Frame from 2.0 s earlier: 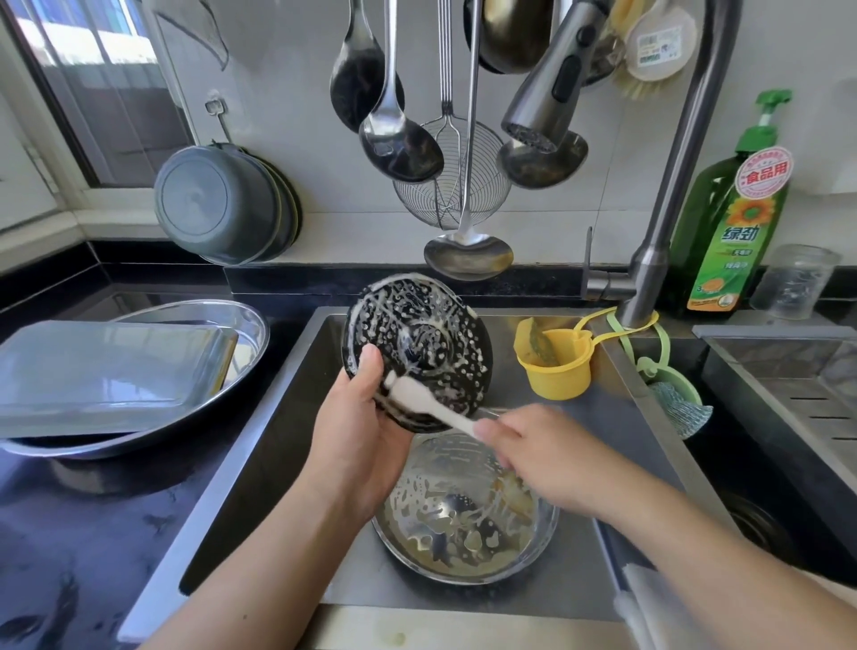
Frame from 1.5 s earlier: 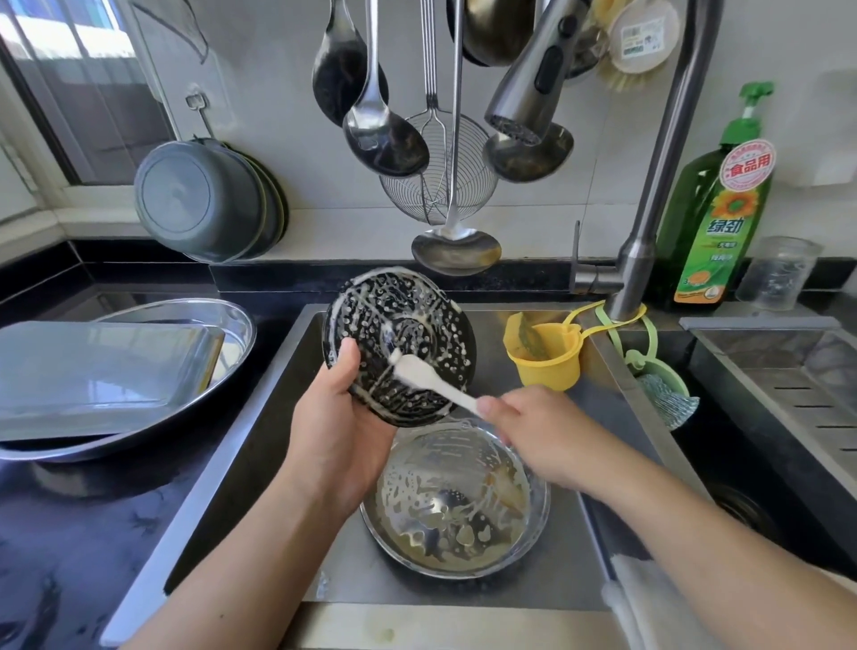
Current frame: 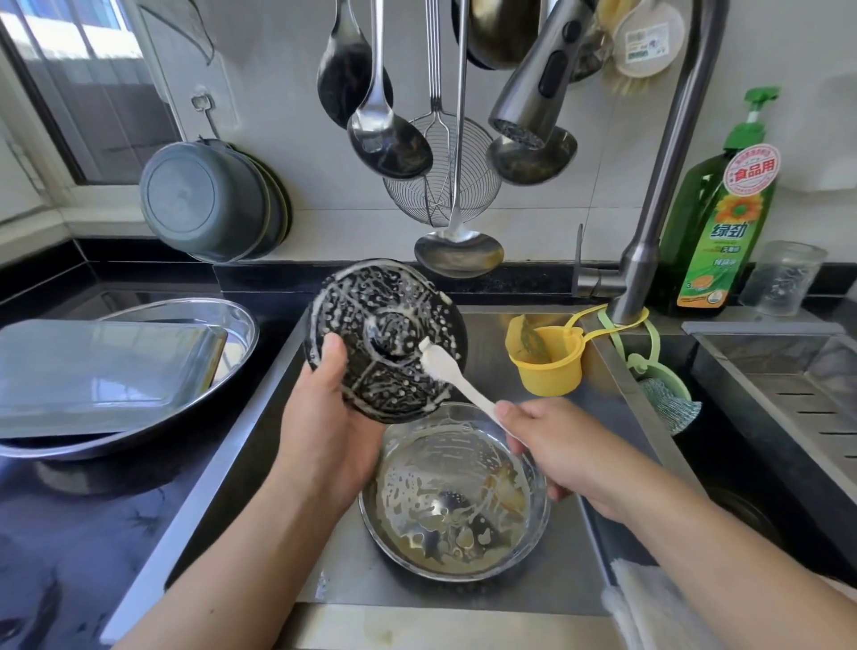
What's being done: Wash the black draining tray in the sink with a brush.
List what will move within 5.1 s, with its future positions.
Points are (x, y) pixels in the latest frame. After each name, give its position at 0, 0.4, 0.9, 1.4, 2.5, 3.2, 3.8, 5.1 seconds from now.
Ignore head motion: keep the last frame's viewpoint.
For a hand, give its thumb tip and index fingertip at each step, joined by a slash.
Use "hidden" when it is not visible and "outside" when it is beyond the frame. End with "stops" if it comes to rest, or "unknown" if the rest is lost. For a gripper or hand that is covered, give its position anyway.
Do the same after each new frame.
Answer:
round black perforated draining tray: (387, 340) (401, 348) (413, 352) (418, 355) (456, 407) (458, 404) (451, 399) (406, 376)
white dish brush: (459, 382) (457, 383) (439, 398) (414, 415) (431, 400) (432, 407) (463, 379) (478, 375)
left hand: (337, 335)/(376, 317) (347, 341)/(380, 320) (365, 344)/(403, 330) (358, 343)/(409, 334) (430, 425)/(444, 392) (430, 421)/(441, 375) (424, 424)/(431, 365) (373, 376)/(372, 346)
right hand: (498, 402)/(519, 450) (498, 401)/(522, 450) (480, 408)/(506, 461) (457, 422)/(489, 472) (470, 409)/(500, 459) (468, 410)/(497, 463) (493, 389)/(521, 441) (509, 380)/(544, 431)

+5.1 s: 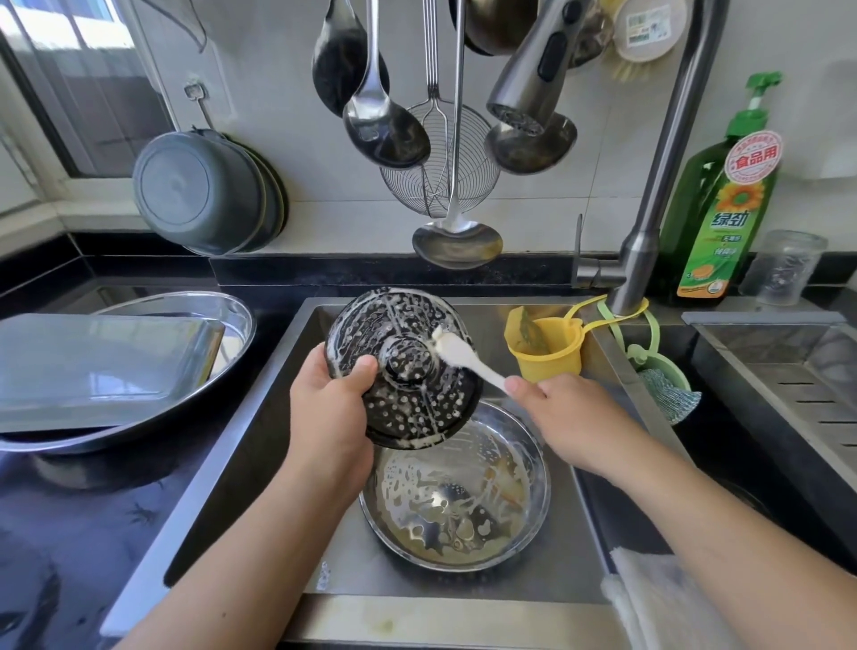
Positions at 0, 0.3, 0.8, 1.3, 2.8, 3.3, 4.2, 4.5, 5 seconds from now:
round black perforated draining tray: (404, 367) (399, 363) (386, 360) (387, 358) (360, 353) (369, 355) (396, 365) (382, 363) (392, 360)
white dish brush: (477, 366) (475, 373) (444, 408) (462, 383) (469, 380) (477, 364) (487, 360) (461, 382) (433, 413)
left hand: (371, 368)/(370, 338) (368, 356)/(369, 326) (356, 357)/(353, 326) (356, 357)/(352, 327) (334, 359)/(329, 338) (338, 360)/(336, 340) (359, 360)/(360, 335) (351, 362)/(351, 341) (365, 361)/(377, 343)
right hand: (508, 371)/(544, 421) (502, 380)/(536, 428) (474, 412)/(512, 457) (491, 387)/(521, 436) (496, 385)/(526, 436) (508, 372)/(532, 426) (515, 372)/(543, 426) (496, 391)/(528, 440) (466, 420)/(495, 464)

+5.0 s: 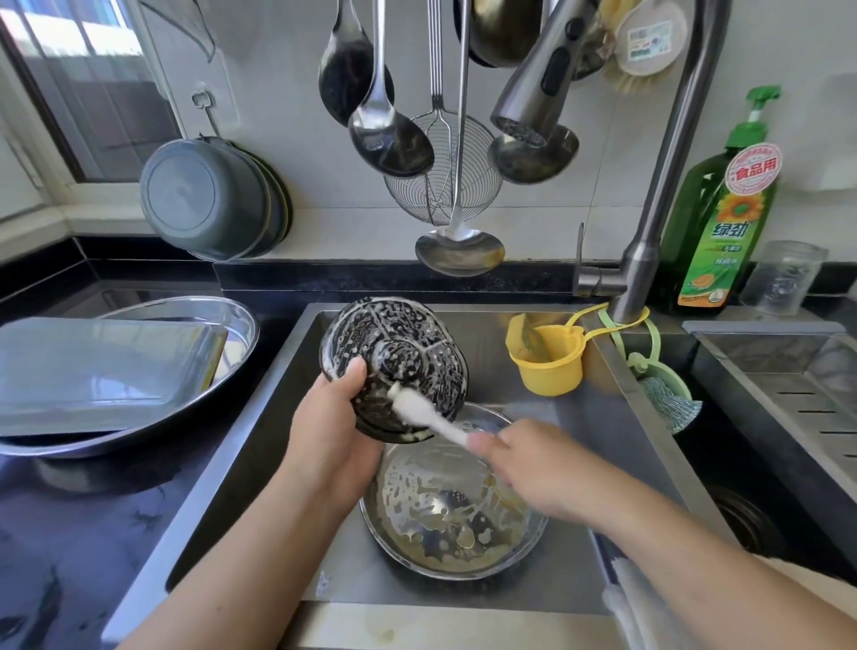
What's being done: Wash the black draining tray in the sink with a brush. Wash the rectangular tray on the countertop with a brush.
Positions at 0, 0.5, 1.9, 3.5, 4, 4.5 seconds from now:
round black perforated draining tray: (395, 367) (386, 353) (460, 507) (438, 504) stops
white dish brush: (435, 421) (430, 429) (529, 346) (272, 375) (385, 329) (586, 351)
gray rectangular tray: (103, 374) (103, 374) (103, 374) hidden (96, 310) (366, 345)
left hand: (368, 368)/(379, 349) (348, 357)/(377, 342) (426, 500)/(429, 503) unknown
right hand: (468, 428)/(497, 473) (465, 427)/(508, 469) (564, 355)/(550, 402) (324, 387)/(325, 440) (429, 356)/(426, 403) (630, 378)/(627, 425)

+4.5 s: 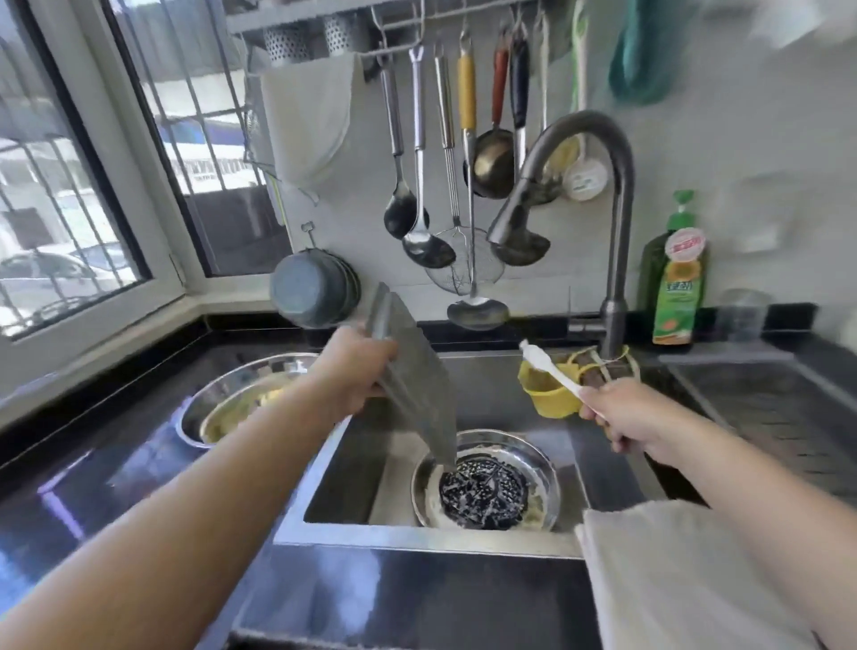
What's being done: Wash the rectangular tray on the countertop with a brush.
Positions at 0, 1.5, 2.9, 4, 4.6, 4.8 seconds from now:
white dish brush: (556, 373) (537, 313) (458, 407) (455, 401) (551, 373) (540, 377)
gray rectangular tray: (415, 375) (483, 437) (473, 441) (448, 414) (470, 421) (452, 401)
left hand: (392, 356)/(399, 348) (436, 428)/(436, 423) (432, 412)/(433, 392) (401, 387)/(401, 380) (404, 393)/(413, 393) (428, 382)/(440, 381)
right hand: (584, 388)/(586, 420) (574, 326)/(579, 328) (484, 420)/(460, 398) (478, 416)/(458, 395) (551, 391)/(541, 399) (537, 397)/(527, 404)

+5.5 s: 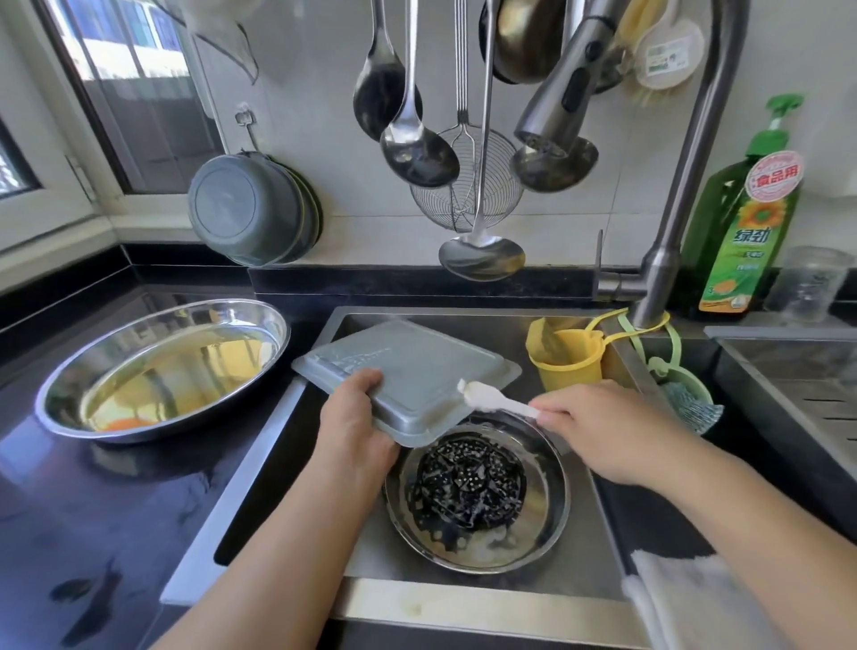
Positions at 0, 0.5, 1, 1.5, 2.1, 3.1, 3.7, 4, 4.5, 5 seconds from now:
white dish brush: (506, 403) (458, 447) (487, 428) (566, 390) (578, 433) (572, 427) (490, 510) (446, 646) outside outside
gray rectangular tray: (407, 374) (432, 378) (430, 380) (431, 377) (460, 406) (449, 409) (292, 511) (294, 537) (314, 540) (295, 542)
left hand: (393, 371)/(382, 368) (413, 381)/(400, 371) (408, 378)/(394, 367) (401, 372)/(387, 357) (417, 388)/(414, 369) (409, 395)/(410, 392) (306, 525)/(301, 487) (262, 567)/(267, 534) (279, 574)/(306, 543) (232, 586)/(284, 545)
right hand: (539, 408)/(562, 435) (487, 429)/(508, 461) (522, 415)/(538, 447) (597, 374)/(599, 404) (597, 396)/(597, 416) (592, 399)/(589, 412) (538, 537)/(467, 488) outside/(454, 647) outside outside

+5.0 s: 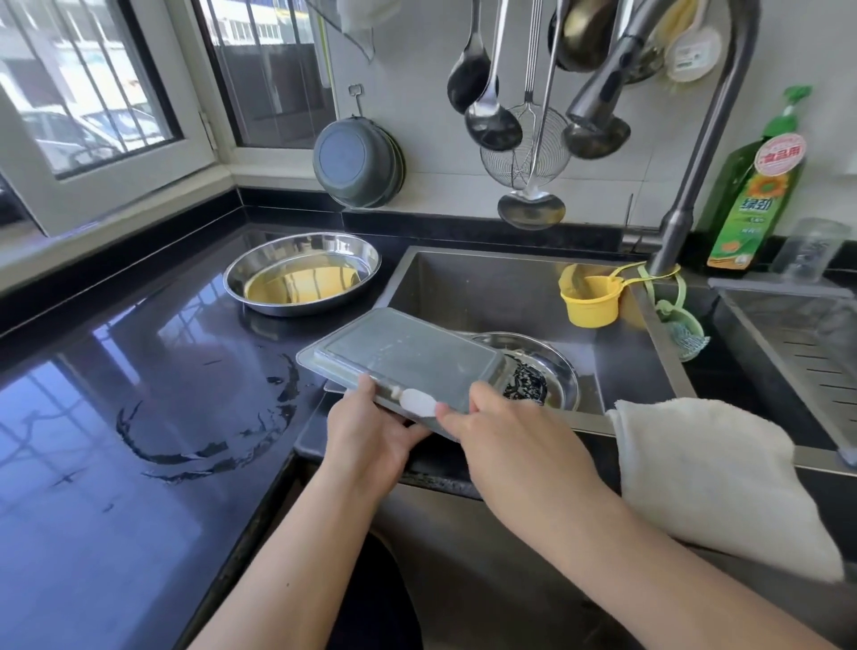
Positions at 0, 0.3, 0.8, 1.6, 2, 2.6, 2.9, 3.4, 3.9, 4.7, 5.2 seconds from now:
white dish brush: (428, 407) (410, 385) (348, 363) (369, 383) (350, 377) (396, 387) (419, 384) (442, 374) (425, 372) (426, 361) (394, 391)
gray rectangular tray: (406, 360) (406, 355) (349, 338) (354, 347) (350, 345) (361, 362) stops
left hand: (373, 376)/(399, 362) (383, 375)/(405, 361) (308, 331)/(364, 331) (270, 320)/(344, 333) (284, 331)/(331, 337) (329, 376)/(333, 349) (332, 381)/(335, 350) (333, 380)/(321, 344) stops
right hand: (478, 428)/(432, 387) (449, 394)/(416, 368) (387, 372)/(359, 354) (412, 381)/(377, 376) (389, 378)/(343, 370) (421, 397)/(385, 378) (451, 390)/(413, 375) (478, 379)/(442, 370) (457, 377)/(417, 367) (459, 360)/(424, 357) (426, 396)/(387, 381)

